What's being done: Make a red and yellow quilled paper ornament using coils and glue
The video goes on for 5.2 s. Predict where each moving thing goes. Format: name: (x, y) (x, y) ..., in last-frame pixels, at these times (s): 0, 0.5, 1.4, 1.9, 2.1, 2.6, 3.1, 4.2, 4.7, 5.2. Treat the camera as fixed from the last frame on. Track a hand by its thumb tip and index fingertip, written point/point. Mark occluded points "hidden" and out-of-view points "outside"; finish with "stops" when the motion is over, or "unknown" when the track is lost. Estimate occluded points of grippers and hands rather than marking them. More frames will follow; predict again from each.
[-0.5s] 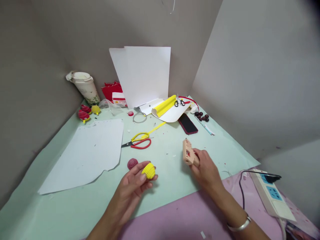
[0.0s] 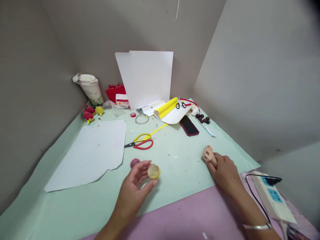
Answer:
yellow quilled paper dome: (154, 171) (165, 181) (166, 176) (161, 169) (161, 169) (160, 169) (160, 167) (159, 168) (158, 170) (161, 166)
left hand: (155, 178)/(150, 164) (163, 187)/(165, 173) (161, 180)/(162, 182) (152, 176)/(152, 172) (153, 176)/(153, 169) (153, 175)/(154, 165) (155, 174)/(158, 166) (158, 174)/(159, 162) (158, 174)/(157, 161) (159, 172)/(160, 161)
right hand: (211, 161)/(215, 155) (168, 181)/(165, 171) (170, 179)/(167, 169) (164, 174)/(160, 163) (163, 175)/(159, 164) (161, 175)/(157, 164) (163, 174)/(158, 164) (164, 175)/(158, 161) (166, 174)/(161, 160) (165, 173)/(160, 162)

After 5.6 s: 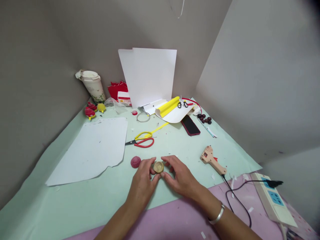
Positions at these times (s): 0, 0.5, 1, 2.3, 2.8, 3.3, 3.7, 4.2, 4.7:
yellow quilled paper dome: (158, 167) (158, 167) (163, 168) (165, 168) (165, 168) (166, 167) (166, 168) (161, 169) (160, 171)
left hand: (158, 172)/(157, 160) (158, 174)/(157, 160) (162, 174)/(164, 161) (161, 169)/(161, 173) (161, 169)/(161, 172) (161, 171)/(161, 172) (161, 172)/(161, 173) (153, 171)/(153, 166) (156, 176)/(157, 166)
right hand: (164, 174)/(161, 160) (187, 161)/(185, 152) (164, 176)/(161, 161) (167, 170)/(164, 160) (166, 174)/(163, 160) (170, 167)/(164, 163) (169, 168)/(163, 164) (163, 175)/(160, 162) (162, 177)/(158, 163)

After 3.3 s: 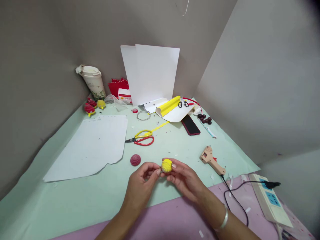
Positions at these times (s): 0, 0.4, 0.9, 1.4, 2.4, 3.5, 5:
yellow quilled paper dome: (166, 166) (166, 167) (160, 167) (160, 169) (159, 169) (160, 169) (160, 173)
peach hot glue gun: (210, 159) (210, 159) (210, 159) (210, 159) (210, 158) (209, 155) (177, 174)
left hand: (161, 169)/(161, 170) (161, 171)/(161, 171) (153, 169)/(153, 165) (156, 175)/(157, 164) (157, 177)/(154, 161) (160, 175)/(160, 165) (161, 178)/(161, 169)
right hand: (171, 165)/(164, 161) (170, 166)/(163, 162) (163, 173)/(160, 160) (162, 176)/(159, 161) (213, 165)/(216, 155) (211, 167)/(205, 164) (179, 185)/(173, 180)

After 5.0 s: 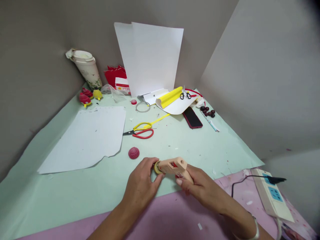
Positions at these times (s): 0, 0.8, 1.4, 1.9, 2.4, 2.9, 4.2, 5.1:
right hand: (178, 180)/(172, 175) (179, 184)/(179, 185) (181, 182)/(178, 182) (181, 185)/(183, 188) (181, 184)/(183, 187) (182, 182)/(183, 185) (182, 180)/(176, 178) (183, 182)/(175, 176)

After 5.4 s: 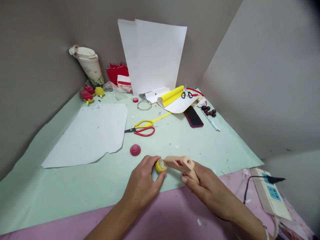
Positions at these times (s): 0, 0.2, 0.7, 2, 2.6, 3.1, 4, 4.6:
right hand: (183, 177)/(177, 173) (183, 178)/(176, 173) (184, 178)/(176, 173) (184, 180)/(181, 180) (186, 181)/(185, 182) (186, 180)/(180, 176) (187, 181)/(183, 180) (187, 182)/(188, 186)

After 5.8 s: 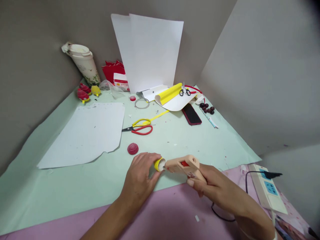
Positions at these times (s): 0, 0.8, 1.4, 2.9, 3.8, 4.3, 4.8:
yellow quilled paper dome: (159, 165) (160, 165) (160, 164) (159, 168) (155, 170) stops
left hand: (161, 167)/(162, 159) (165, 172)/(160, 162) (163, 171)/(161, 160) (156, 163)/(166, 169) (153, 160)/(164, 175) (154, 159)/(163, 176) (153, 158)/(162, 181)
right hand: (188, 180)/(194, 188) (184, 178)/(186, 183) (185, 179)/(184, 180) (184, 179)/(173, 166) (182, 183)/(170, 172) (180, 185)/(172, 184) (180, 184)/(177, 185)

